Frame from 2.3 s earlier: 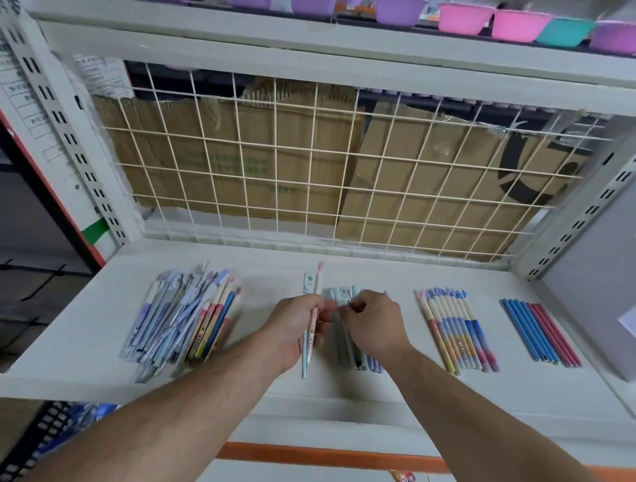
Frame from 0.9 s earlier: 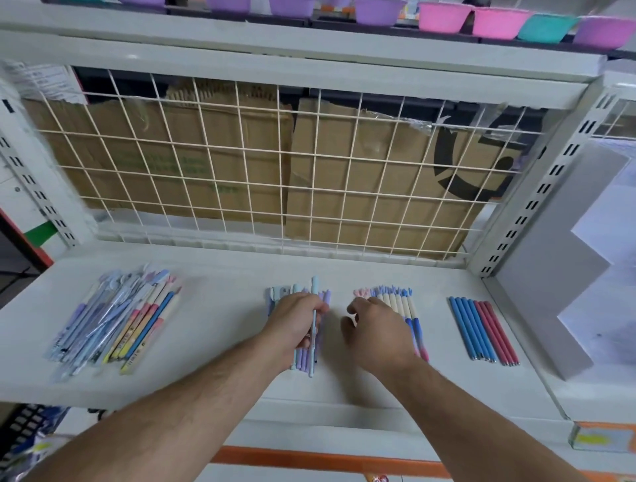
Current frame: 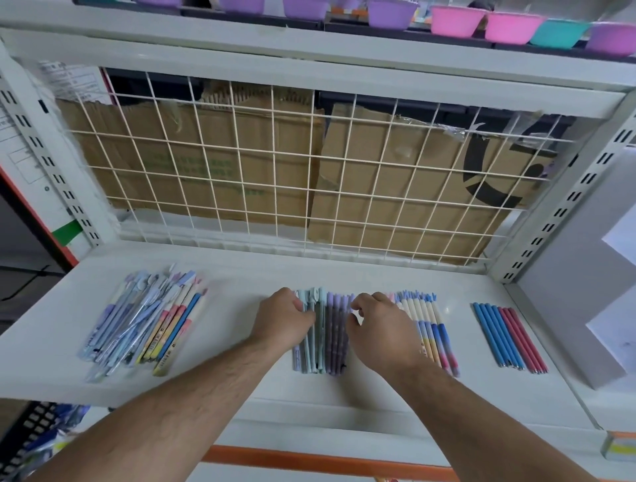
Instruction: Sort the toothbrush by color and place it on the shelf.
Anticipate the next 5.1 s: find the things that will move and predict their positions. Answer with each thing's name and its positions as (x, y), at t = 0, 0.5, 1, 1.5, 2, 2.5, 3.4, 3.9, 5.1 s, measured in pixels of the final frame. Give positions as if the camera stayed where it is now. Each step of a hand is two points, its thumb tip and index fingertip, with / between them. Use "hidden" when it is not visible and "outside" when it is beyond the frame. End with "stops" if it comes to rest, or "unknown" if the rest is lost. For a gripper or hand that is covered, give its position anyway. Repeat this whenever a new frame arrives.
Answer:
solid blue toothbrush: (179, 325) (179, 325) hidden hidden hidden (239, 307) (412, 315) (493, 328) (497, 330)
green toothbrush: hidden hidden hidden hidden hidden (230, 333) (391, 342) (448, 342) (418, 333)
pink and yellow toothbrush: hidden hidden hidden hidden hidden (229, 311) (375, 322) (428, 321) (380, 320)
pink and yellow toothbrush: hidden hidden hidden hidden hidden hidden (381, 341) (434, 337) (389, 335)
pink and white toothbrush: hidden hidden hidden (214, 299) (225, 305) (233, 291) (379, 301) (433, 302) (384, 301)
left hand: (307, 309)/(299, 309) (259, 314)/(244, 303) (192, 318)/(175, 307) (188, 326)/(191, 315) (186, 333)/(195, 316) (234, 313)/(237, 320) (388, 325)/(388, 328) (444, 327)/(444, 331) (401, 322)/(403, 329)
right hand: (355, 307)/(354, 306) (302, 315)/(306, 302) (245, 316)/(253, 297) (250, 312)/(255, 297) (259, 322)/(264, 310) (265, 321)/(266, 325) (420, 346)/(418, 346) (513, 353)/(516, 356) (413, 333)/(416, 330)

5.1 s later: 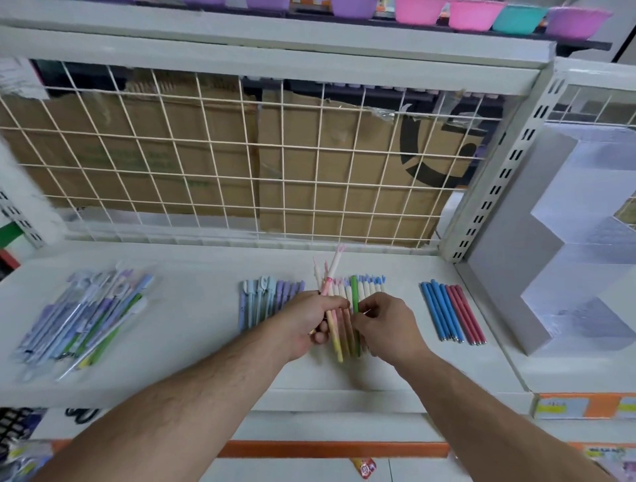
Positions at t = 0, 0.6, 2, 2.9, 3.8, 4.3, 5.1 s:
green toothbrush: (356, 313) (419, 301) (425, 311) stops
pink and yellow toothbrush: (324, 303) (355, 298) (325, 304) (328, 285) hidden hidden hidden
pink and yellow toothbrush: (332, 318) (364, 310) (291, 306) (314, 315) (332, 300) hidden hidden
pink and white toothbrush: (327, 285) (359, 280) (291, 280) (307, 285) (315, 297) (333, 308) (325, 313)
left hand: (343, 305)/(346, 311) (375, 299)/(378, 304) (307, 303)/(299, 308) (320, 288)/(331, 306) (319, 301)/(326, 312) (311, 307)/(313, 310) (303, 310)/(302, 299)
right hand: (354, 314)/(356, 311) (439, 314)/(426, 312) (328, 317)/(326, 308) (308, 313)/(314, 305) (325, 306)/(328, 307) (334, 317)/(332, 308) (325, 313)/(334, 309)

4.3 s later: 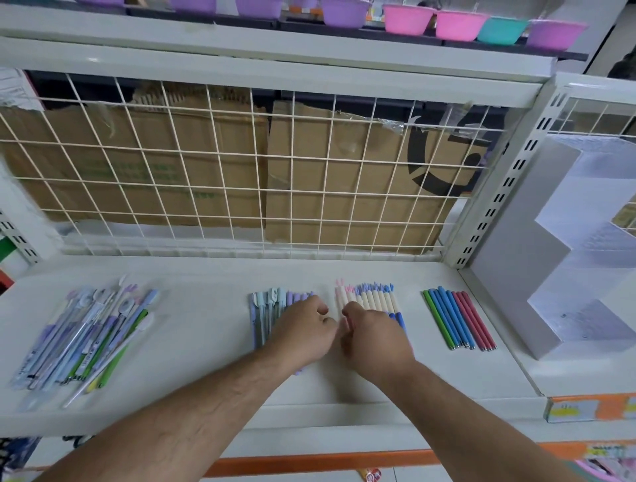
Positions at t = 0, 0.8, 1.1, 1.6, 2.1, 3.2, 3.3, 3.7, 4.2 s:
green toothbrush: (123, 349) (123, 349) (123, 349) hidden hidden (225, 321) (252, 322) (353, 317) (426, 306)
pink and cream toothbrush: hidden hidden hidden hidden hidden (230, 327) (254, 328) (335, 331) (372, 324)
slim white toothbrush: hidden hidden hidden hidden hidden (217, 318) (242, 319) (332, 340) (377, 337)
periwinkle toothbrush: (134, 318) (134, 318) (134, 318) (134, 318) (149, 307) (223, 296) (248, 294) (331, 298) (372, 296)
left hand: (326, 318)/(326, 321) (318, 322)/(314, 310) (275, 326)/(270, 313) (146, 339)/(130, 322) (126, 338)/(126, 328) (228, 319)/(228, 318) (253, 321)/(256, 317) (341, 320)/(336, 321) (382, 315)/(384, 320)
right hand: (349, 328)/(346, 318) (340, 324)/(348, 320) (304, 332)/(305, 308) (209, 343)/(217, 323) (197, 337)/(204, 318) (221, 329)/(235, 325) (246, 331)/(256, 325) (352, 327)/(357, 323) (441, 325)/(430, 323)

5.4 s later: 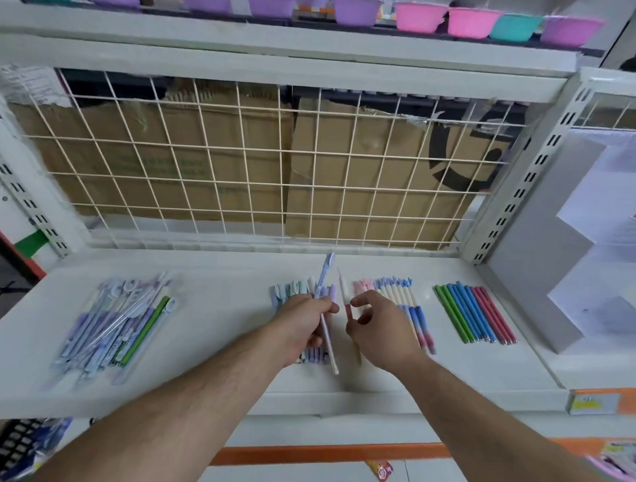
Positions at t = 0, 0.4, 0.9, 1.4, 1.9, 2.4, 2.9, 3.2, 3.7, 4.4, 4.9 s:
pink and cream toothbrush: (349, 313) (368, 318) (367, 320) (367, 320) (367, 320) (367, 320) (367, 320) hidden hidden hidden hidden
slim white toothbrush: (326, 330) (334, 325) (341, 326) (333, 326) (279, 322) (268, 311) (276, 322) hidden hidden hidden hidden
periwinkle toothbrush: (319, 288) (328, 284) (334, 284) (321, 287) (245, 286) (233, 308) (262, 313) (272, 319) stops
green toothbrush: (144, 331) (144, 331) (144, 331) (144, 331) (144, 331) (144, 331) (144, 331) (144, 331) (144, 331) (155, 315) (162, 304)
left hand: (332, 306)/(335, 309) (336, 297)/(345, 307) (343, 291)/(353, 308) (335, 284)/(347, 303) (246, 283)/(250, 307) (237, 317)/(225, 324) (266, 319)/(258, 311) (283, 316)/(270, 313) (283, 317)/(273, 300) (172, 326)/(151, 309) (148, 328)/(150, 324)
right hand: (351, 320)/(351, 304) (374, 305)/(379, 306) (373, 306)/(380, 311) (329, 320)/(335, 312) (272, 323)/(281, 313) (270, 318)/(279, 315) (304, 304)/(302, 310) (320, 304)/(319, 312) (320, 320)/(320, 312) (233, 313)/(236, 290) (208, 313)/(215, 291)

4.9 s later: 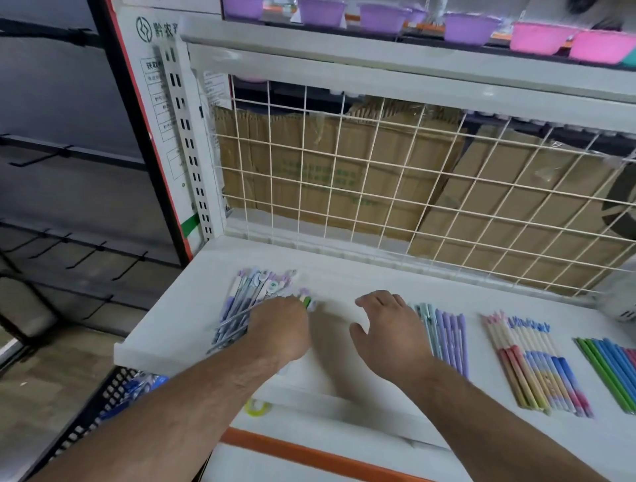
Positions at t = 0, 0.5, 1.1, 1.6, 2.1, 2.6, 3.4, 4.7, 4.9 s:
green toothbrush: (305, 303) (316, 308) (337, 292) (420, 324) (527, 337) (581, 360) (603, 355) (601, 375) (601, 375)
purple and white toothbrush: hidden hidden (331, 291) (422, 335) (548, 365) (603, 388) (589, 372) (463, 345) (420, 340)
pale blue-gray toothbrush: hidden hidden (343, 295) (429, 312) (538, 334) (570, 377) (562, 363) (474, 355) (439, 347)
left hand: (291, 324)/(290, 319) (295, 325)/(297, 321) (326, 303)/(318, 301) (435, 323)/(439, 324) (525, 345)/(541, 358) (574, 361)/(588, 368) (573, 356)/(574, 357) (454, 324)/(451, 329) (411, 321)/(406, 328)
right hand: (355, 322)/(357, 301) (362, 329)/(364, 309) (374, 338)/(377, 316) (427, 340)/(429, 341) (526, 340)/(533, 360) (583, 362)/(588, 381) (628, 371)/(626, 378) (475, 356)/(477, 353) (441, 351)/(439, 350)

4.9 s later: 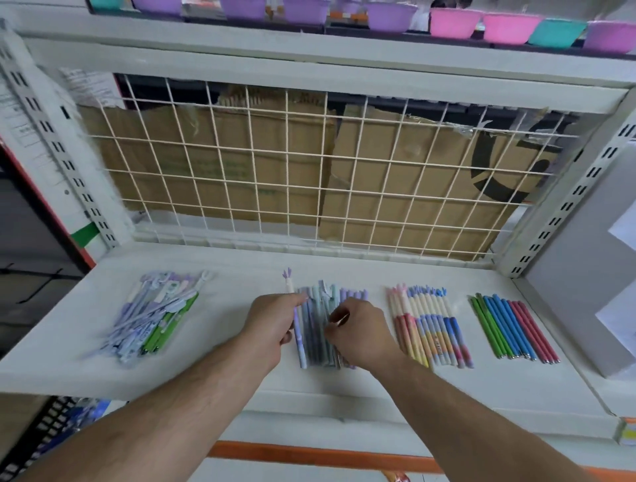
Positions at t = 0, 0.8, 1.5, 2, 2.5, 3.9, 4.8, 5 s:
purple and white toothbrush: (296, 318) (298, 323) (390, 325) (417, 324) (391, 302) (371, 325) stops
pale blue-gray toothbrush: (330, 323) (314, 318) hidden hidden hidden hidden hidden hidden
bunch of white and green toothbrushes: hidden hidden hidden hidden hidden (183, 297) (203, 296) (217, 313)
left hand: (304, 301)/(296, 309) (303, 308)/(298, 306) (376, 311)/(386, 313) (396, 310)/(404, 301) (359, 301)/(365, 298) (167, 306)/(172, 289) (190, 312)/(193, 302) (224, 296)/(222, 302)
right hand: (331, 326)/(330, 325) (316, 314)/(317, 318) (378, 320)/(389, 321) (405, 320)/(412, 320) (404, 341)/(393, 327) (245, 311)/(251, 296) (247, 307)/(251, 293) (245, 308)/(253, 299)

